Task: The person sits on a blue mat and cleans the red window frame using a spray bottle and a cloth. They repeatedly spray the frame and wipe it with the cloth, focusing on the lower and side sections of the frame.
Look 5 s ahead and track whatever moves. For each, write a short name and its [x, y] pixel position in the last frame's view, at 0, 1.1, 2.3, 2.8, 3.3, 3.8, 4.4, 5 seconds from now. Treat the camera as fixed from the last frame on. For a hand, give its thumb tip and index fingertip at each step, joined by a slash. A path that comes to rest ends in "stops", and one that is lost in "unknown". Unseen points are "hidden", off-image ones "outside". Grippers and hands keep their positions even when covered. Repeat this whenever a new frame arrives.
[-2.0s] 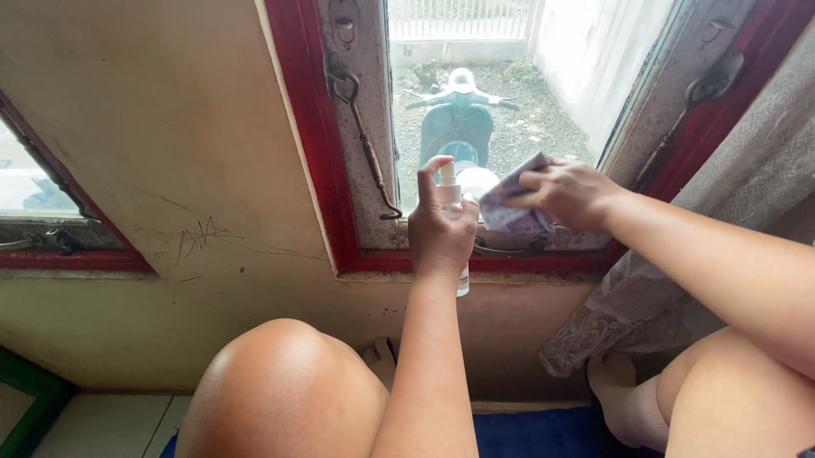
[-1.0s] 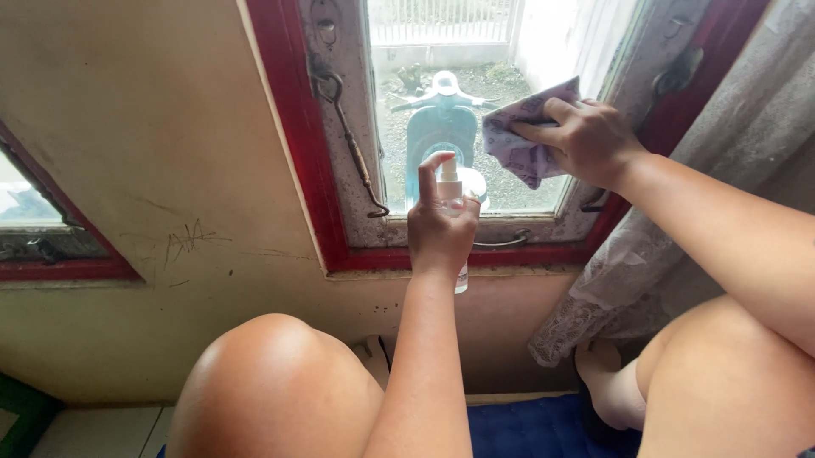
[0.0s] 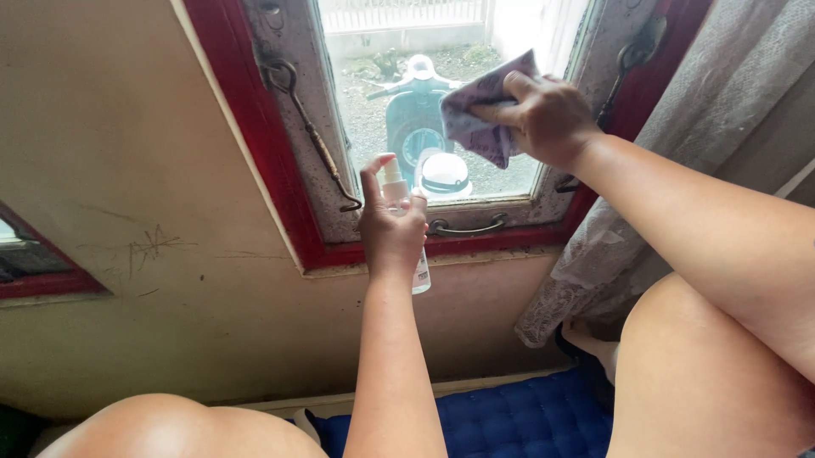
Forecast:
small clear spray bottle: [406, 225] [400, 233] [402, 221] [385, 215] [345, 225] [390, 222] [411, 224] [408, 221]
purple patterned cloth: [485, 112] [461, 163] [472, 120] [433, 123] [396, 157] [441, 159] [458, 166] [461, 166]
left hand: [413, 196]/[393, 162] [406, 206]/[386, 172] [411, 197]/[387, 158] [392, 187]/[365, 149] [351, 198]/[322, 160] [398, 198]/[373, 158] [417, 201]/[396, 163] [416, 197]/[394, 159]
right hand: [499, 124]/[473, 108] [483, 166]/[455, 166] [490, 123]/[464, 113] [450, 127]/[421, 115] [406, 160]/[382, 159] [453, 162]/[426, 161] [475, 165]/[449, 165] [476, 169]/[452, 170]

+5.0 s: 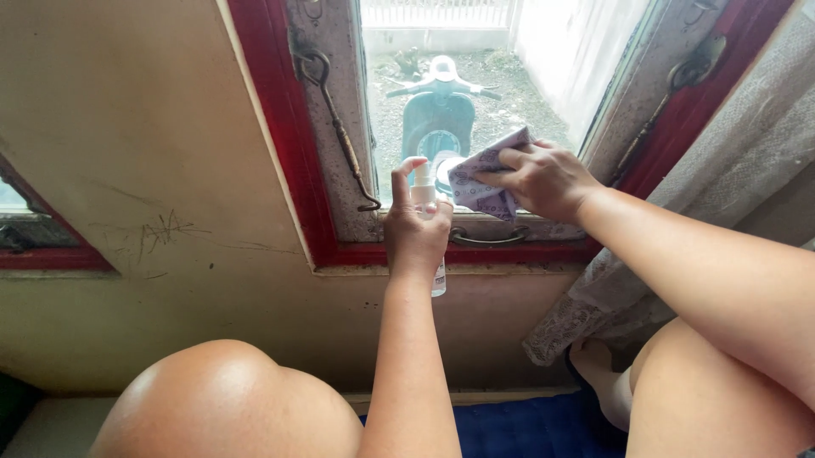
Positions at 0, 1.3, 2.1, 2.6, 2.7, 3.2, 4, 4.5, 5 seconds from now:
small clear spray bottle: [429, 229] [403, 228] [424, 227] [430, 225] [430, 225] [437, 223] [427, 218] stops
purple patterned cloth: [486, 176] [446, 132] [538, 116] [545, 127] [547, 120] [537, 121] [527, 130] [504, 164] [504, 161]
left hand: [440, 205]/[420, 163] [414, 200]/[390, 160] [437, 203]/[418, 166] [440, 201]/[419, 158] [441, 201]/[420, 159] [449, 200]/[428, 158] [437, 191]/[415, 157] [433, 192]/[413, 157] [439, 194]/[414, 151]
right hand: [502, 180]/[477, 179] [458, 136]/[429, 130] [550, 117]/[522, 103] [557, 135]/[527, 115] [560, 130]/[534, 110] [558, 129]/[528, 115] [525, 133]/[514, 116] [532, 166]/[495, 158] [527, 162]/[495, 160]

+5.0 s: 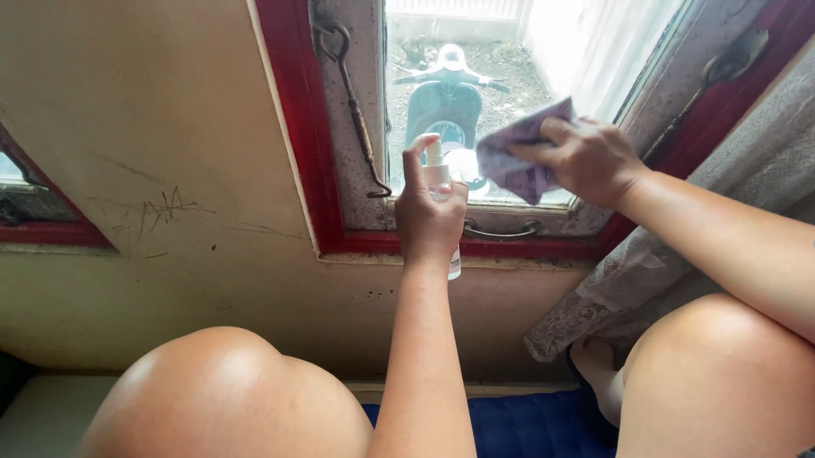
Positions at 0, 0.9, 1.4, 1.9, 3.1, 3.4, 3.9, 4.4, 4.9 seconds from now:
small clear spray bottle: [442, 210] [430, 211] [421, 205] [430, 191] [421, 208] [416, 206] [409, 206] [410, 208] [429, 213]
purple patterned cloth: [521, 153] [495, 159] [510, 161] [537, 181] [504, 159] [474, 128] [459, 146] [477, 167] [512, 163]
left hand: [455, 184]/[432, 137] [439, 187]/[416, 142] [430, 176]/[407, 132] [436, 131]/[417, 111] [430, 158]/[411, 134] [424, 155]/[403, 130] [414, 154]/[395, 130] [419, 157]/[400, 132] [442, 163]/[425, 138]
right hand: [544, 155]/[512, 152] [510, 161]/[476, 156] [533, 170]/[496, 158] [555, 182]/[518, 165] [520, 167]/[483, 158] [491, 138]/[455, 121] [472, 151]/[440, 147] [496, 175]/[463, 171] [531, 168]/[497, 155]

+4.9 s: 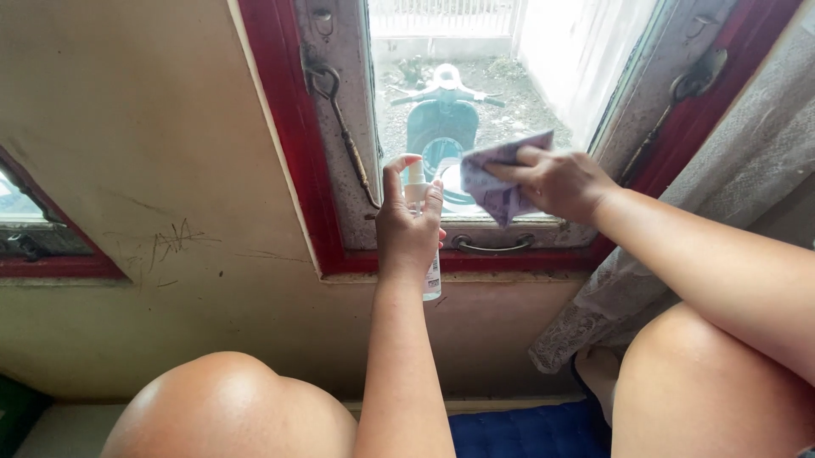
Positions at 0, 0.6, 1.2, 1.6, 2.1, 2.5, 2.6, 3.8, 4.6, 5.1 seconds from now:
small clear spray bottle: [423, 230] [432, 231] [440, 234] [445, 236] [448, 235] [456, 231] [455, 232] [453, 227] [426, 225] [415, 229]
purple patterned cloth: [502, 178] [504, 175] [516, 151] [516, 149] [531, 137] [516, 173] [532, 140] [510, 179] [504, 145] [478, 139]
left hand: [432, 183]/[416, 161] [446, 184]/[427, 161] [456, 190]/[439, 163] [461, 193]/[444, 166] [468, 193]/[451, 166] [473, 188]/[457, 162] [474, 188]/[456, 162] [465, 184]/[447, 160] [433, 176]/[416, 158] [427, 185]/[413, 168]
right hand: [520, 182]/[487, 172] [525, 178]/[489, 171] [537, 159]/[504, 139] [534, 157]/[505, 140] [547, 146]/[519, 122] [540, 173]/[504, 165] [551, 147]/[518, 124] [530, 187]/[492, 179] [519, 152]/[488, 129] [493, 141]/[465, 118]

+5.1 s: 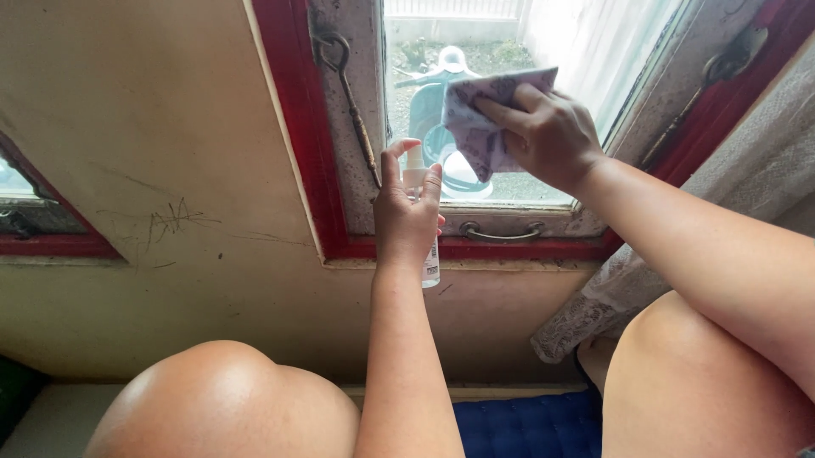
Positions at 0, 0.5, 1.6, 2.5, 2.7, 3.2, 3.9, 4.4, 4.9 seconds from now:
small clear spray bottle: [422, 215] [426, 221] [443, 220] [441, 222] [427, 221] [410, 235] [423, 234] [429, 231] [430, 232]
purple patterned cloth: [489, 122] [489, 139] [551, 121] [549, 103] [468, 147] [479, 159] [518, 146] [516, 140] [514, 139]
left hand: [436, 169]/[421, 151] [439, 175]/[419, 152] [458, 174]/[438, 148] [459, 176]/[439, 156] [443, 175]/[420, 149] [422, 191]/[404, 164] [441, 190]/[422, 163] [448, 188]/[429, 159] [447, 188]/[430, 159]
right hand: [505, 124]/[477, 99] [514, 142]/[480, 127] [568, 126]/[535, 103] [556, 98]/[539, 60] [478, 154]/[446, 137] [497, 165]/[463, 159] [540, 151]/[503, 136] [536, 150]/[502, 130] [534, 146]/[502, 126]

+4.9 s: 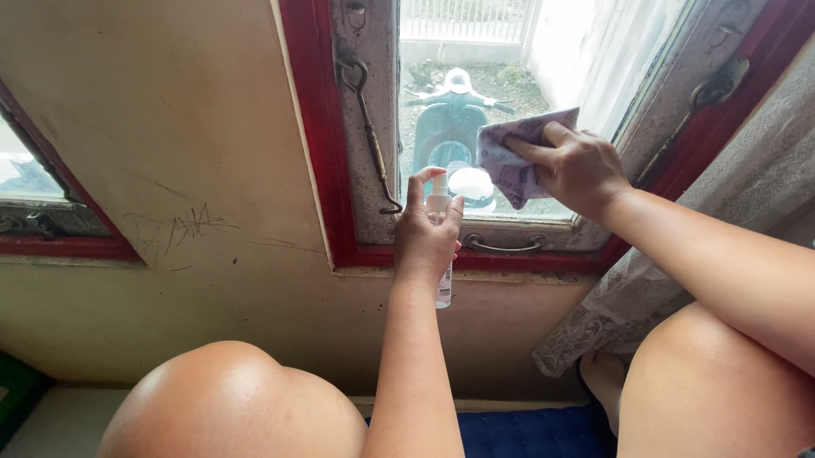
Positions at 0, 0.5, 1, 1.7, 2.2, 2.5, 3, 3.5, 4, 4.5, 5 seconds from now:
small clear spray bottle: [439, 240] [442, 234] [435, 234] [427, 232] [423, 228] [417, 227] [413, 228] [416, 225] [417, 226] [419, 231] [413, 225]
purple patterned cloth: [520, 156] [506, 160] [495, 146] [473, 188] [481, 140] [462, 140] [476, 140] [501, 118] [498, 139] [496, 170] [502, 209]
left hand: [457, 199]/[441, 173] [460, 192]/[442, 165] [452, 190]/[432, 164] [440, 187]/[421, 164] [434, 180]/[413, 156] [427, 179]/[406, 154] [422, 180]/[402, 157] [430, 180]/[412, 161] [426, 179]/[405, 153] [425, 179]/[408, 162] [395, 166]/[384, 159]
right hand: [539, 163]/[508, 144] [526, 171]/[496, 159] [510, 155]/[483, 138] [491, 190]/[466, 191] [493, 142]/[462, 119] [478, 147]/[446, 125] [492, 150]/[457, 127] [499, 126]/[494, 107] [510, 151]/[479, 129] [519, 174]/[481, 167] [511, 206]/[475, 202]

